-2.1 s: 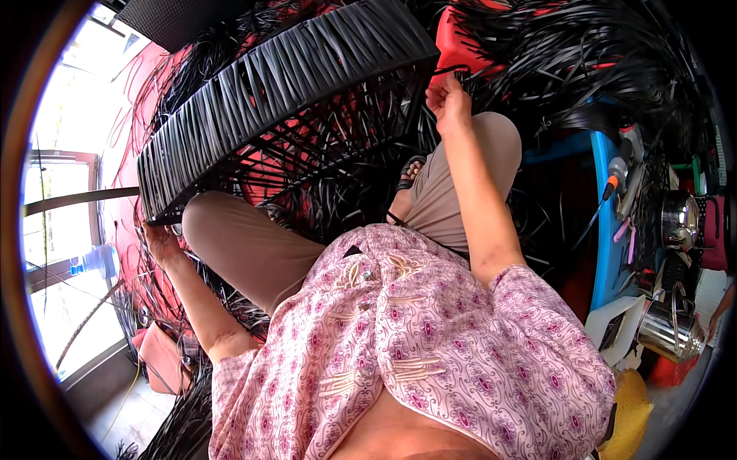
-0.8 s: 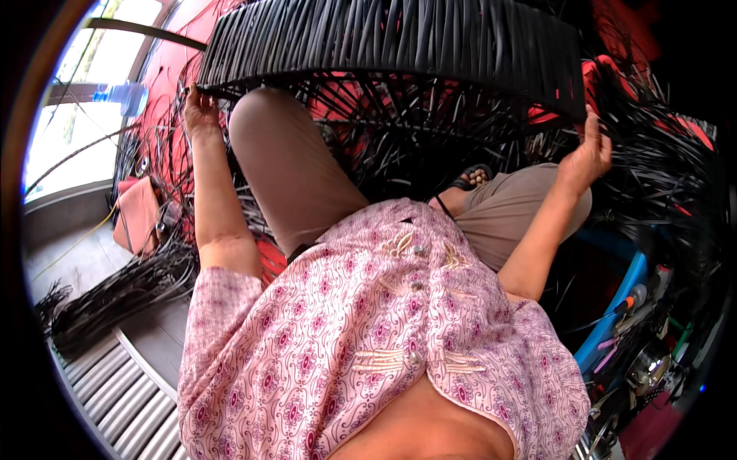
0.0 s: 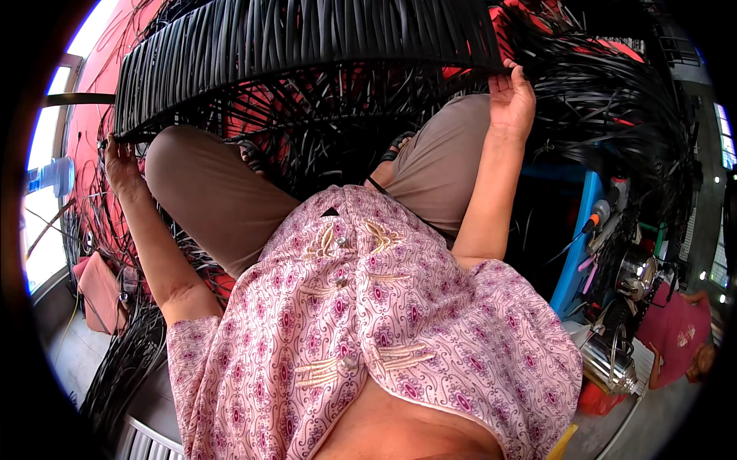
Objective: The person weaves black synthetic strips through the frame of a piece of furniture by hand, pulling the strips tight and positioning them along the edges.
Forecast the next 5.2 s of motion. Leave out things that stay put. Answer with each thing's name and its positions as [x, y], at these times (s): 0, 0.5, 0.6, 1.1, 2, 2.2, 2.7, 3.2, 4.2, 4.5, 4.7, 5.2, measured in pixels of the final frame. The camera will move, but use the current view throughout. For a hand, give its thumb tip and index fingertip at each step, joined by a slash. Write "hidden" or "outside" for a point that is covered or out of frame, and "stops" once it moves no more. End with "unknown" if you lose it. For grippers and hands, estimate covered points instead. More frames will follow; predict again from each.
black woven furniture frame: [305, 67] [305, 69] [303, 71] [303, 64] [242, 20] [238, 18] [236, 18] [231, 19] [231, 19] [223, 24] [220, 31] [220, 48]
black synthetic weaving strip: [309, 66] [306, 65] [304, 67] [299, 46] outside outside outside outside [255, 8] [251, 14] [248, 21] [235, 32]
left hand: [107, 141]/[110, 138] [106, 145]/[109, 143] [105, 146]/[108, 144] [115, 128]/[115, 124] [134, 44]/[134, 46] [134, 42]/[133, 46] [130, 47]/[130, 50] [131, 49]/[132, 51] [170, 50]/[168, 34] [164, 57]/[163, 44] [162, 62]/[161, 52] [160, 72]/[157, 68]
right hand: [518, 65]/[513, 63] [515, 57]/[510, 57] [515, 56]/[511, 54] [520, 63]/[508, 67] [213, 13]/[199, 1] [213, 9]/[199, 1] [201, 15]/outside [183, 27]/[176, 15] [180, 39]/[173, 30] [177, 47]/[172, 38] [175, 55]/[171, 45] [170, 54]/[175, 49]

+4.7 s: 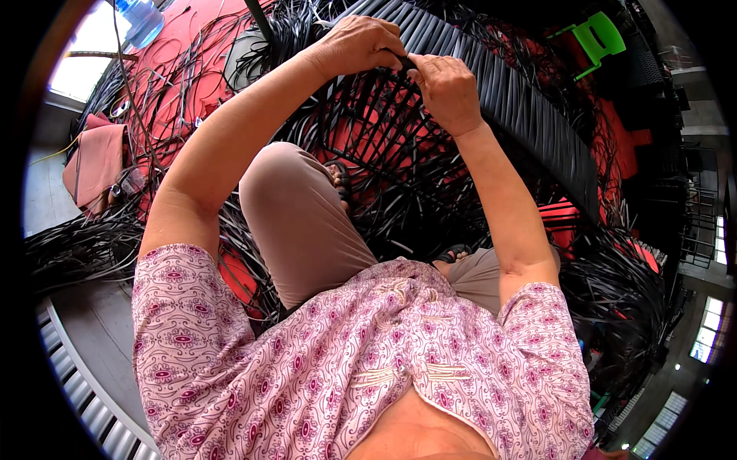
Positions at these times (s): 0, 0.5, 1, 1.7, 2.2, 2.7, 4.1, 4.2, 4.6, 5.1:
black woven furniture frame: [463, 101] [453, 115] [454, 122] [449, 118] [446, 123] [455, 134] [474, 108] stops
black synthetic weaving strip: [489, 121] [475, 118] [471, 130] [463, 130] [461, 129] [466, 135] [486, 99] stops
left hand: [398, 65]/[399, 52] [392, 73]/[389, 64] [383, 85]/[387, 69] [408, 102]/[418, 83] [409, 103]/[413, 87] [412, 100]/[412, 89] [459, 88]/[466, 75] stops
right hand: [410, 72]/[412, 58] [409, 67]/[412, 65] [415, 107]/[425, 85] [426, 106]/[433, 92] [421, 112]/[429, 99] [450, 120]/[462, 102] [483, 105]/[480, 89] [483, 104]/[481, 88] [482, 99]/[486, 91] [485, 104]/[487, 103]

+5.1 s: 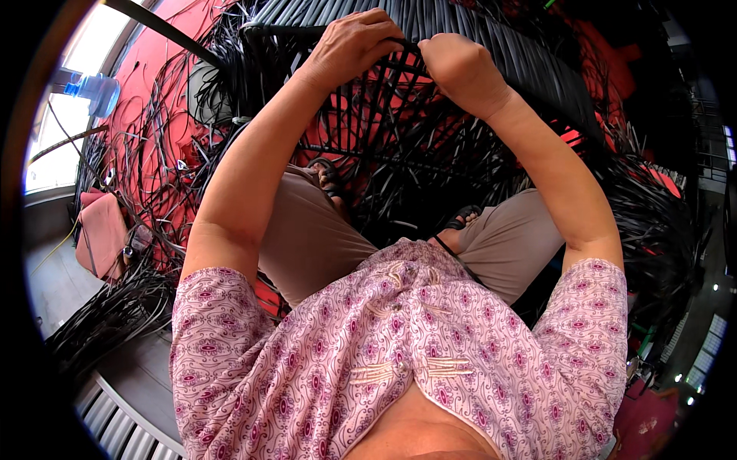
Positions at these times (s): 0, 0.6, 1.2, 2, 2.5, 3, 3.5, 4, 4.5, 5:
black woven furniture frame: [417, 63] [412, 66] [417, 68] [436, 73] [440, 78] [445, 80] [451, 86] [460, 92] [464, 93] [476, 96]
black synthetic weaving strip: [426, 51] [421, 51] [423, 52] [446, 58] [448, 64] [450, 67] [459, 72] [467, 80] [471, 79] [483, 83]
left hand: [398, 46]/[400, 34] [403, 46]/[398, 36] [406, 59]/[404, 35] [440, 71]/[450, 48] [439, 65]/[444, 51] [443, 62]/[446, 54] [486, 96]/[497, 77] [492, 94]/[494, 83] [492, 85]/[492, 78] [504, 96]/[512, 80]
right hand: [433, 59]/[434, 57] [432, 55]/[432, 46] [427, 58]/[423, 43] [476, 80]/[477, 57] [477, 81]/[475, 61] [492, 74]/[497, 57] [503, 101]/[514, 85] [502, 103]/[512, 88] [504, 100]/[511, 90] [538, 125]/[555, 106]

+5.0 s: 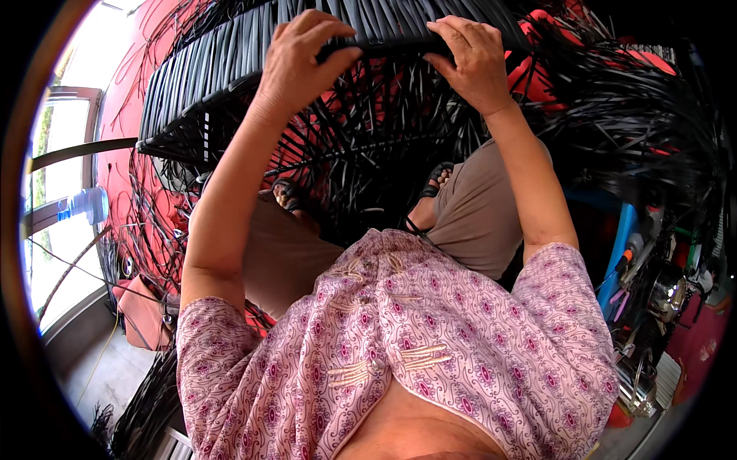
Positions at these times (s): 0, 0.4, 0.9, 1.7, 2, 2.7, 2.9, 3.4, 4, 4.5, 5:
black woven furniture frame: [325, 71] [334, 59] [339, 42] [337, 45] [338, 49] [337, 59] [337, 60] [338, 61] [336, 69] stops
black synthetic weaving strip: [325, 54] [337, 43] [342, 29] [338, 35] [339, 41] [338, 49] [338, 50] [340, 53] [335, 60] stops
left hand: [350, 51]/[349, 31] [373, 50]/[374, 26] [367, 37]/[367, 2] [353, 44]/[348, 25] [361, 48]/[350, 29] [366, 53]/[352, 37] [367, 54]/[354, 38] [368, 59]/[351, 42] [366, 67]/[349, 47] [360, 67]/[364, 46] [368, 61]/[370, 47]
right hand: [431, 54]/[431, 23] [429, 44]/[427, 20] [423, 34]/[423, 9] [428, 37]/[427, 12] [437, 39]/[427, 15] [393, 52]/[387, 34] [391, 54]/[385, 36] [384, 58]/[384, 39] [382, 61]/[385, 44] [381, 63]/[387, 47] [418, 64]/[416, 37]

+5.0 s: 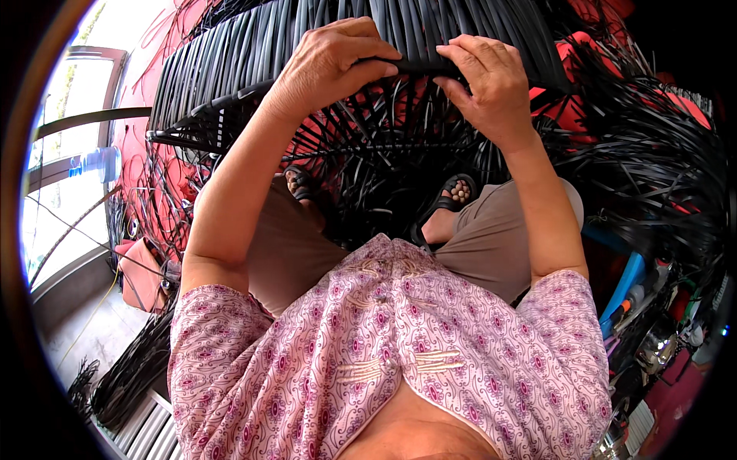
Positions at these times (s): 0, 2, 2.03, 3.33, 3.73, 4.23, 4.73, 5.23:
black woven furniture frame: [355, 78] [367, 85] [368, 87] [385, 86] [388, 86] [381, 92] [375, 94] [361, 107]
black synthetic weaving strip: [355, 68] [367, 69] [367, 70] [386, 69] [389, 73] [383, 78] [377, 81] [362, 96]
left hand: [389, 71]/[392, 56] [423, 68]/[418, 54] [423, 69]/[419, 53] [475, 84]/[480, 64] [479, 84]/[482, 65] [477, 96]/[485, 66] [477, 95]/[487, 70] [479, 105]/[492, 86]
right hand: [444, 79]/[445, 50] [439, 77]/[443, 58] [437, 78]/[441, 60] [497, 84]/[496, 64] [495, 84]/[495, 68] [499, 95]/[508, 85] [493, 101]/[505, 91] [499, 108]/[507, 103]

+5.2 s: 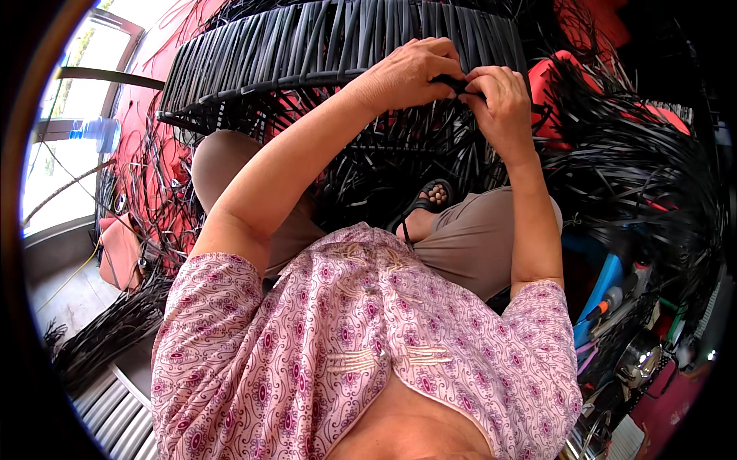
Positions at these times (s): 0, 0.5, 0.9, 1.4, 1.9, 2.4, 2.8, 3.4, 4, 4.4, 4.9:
black woven furniture frame: [346, 86] [343, 84] [343, 85] [340, 88] [360, 88] [371, 88] [380, 91] [371, 94] [354, 92] [348, 92] [341, 91]
black synthetic weaving strip: [348, 77] [346, 76] [346, 77] [341, 79] [362, 83] [373, 84] [381, 88] [373, 90] [356, 86] [350, 86] [342, 85]
left hand: [448, 92]/[460, 75] [445, 90]/[454, 73] [445, 94]/[458, 78] [441, 92]/[456, 67] [447, 94]/[461, 81] [481, 103]/[479, 86] [479, 106]/[480, 89] [478, 108]/[483, 88] [482, 106]/[486, 86] [482, 85]/[485, 75] [483, 118]/[486, 94]
right hand: [466, 95]/[473, 88] [466, 91]/[472, 85] [464, 92]/[474, 87] [463, 90]/[472, 82] [533, 87]/[537, 77] [521, 116]/[525, 115] [526, 104]/[534, 108] [533, 103]/[528, 106] [536, 98]/[535, 94] [527, 83]/[529, 83] [526, 85]/[530, 87]

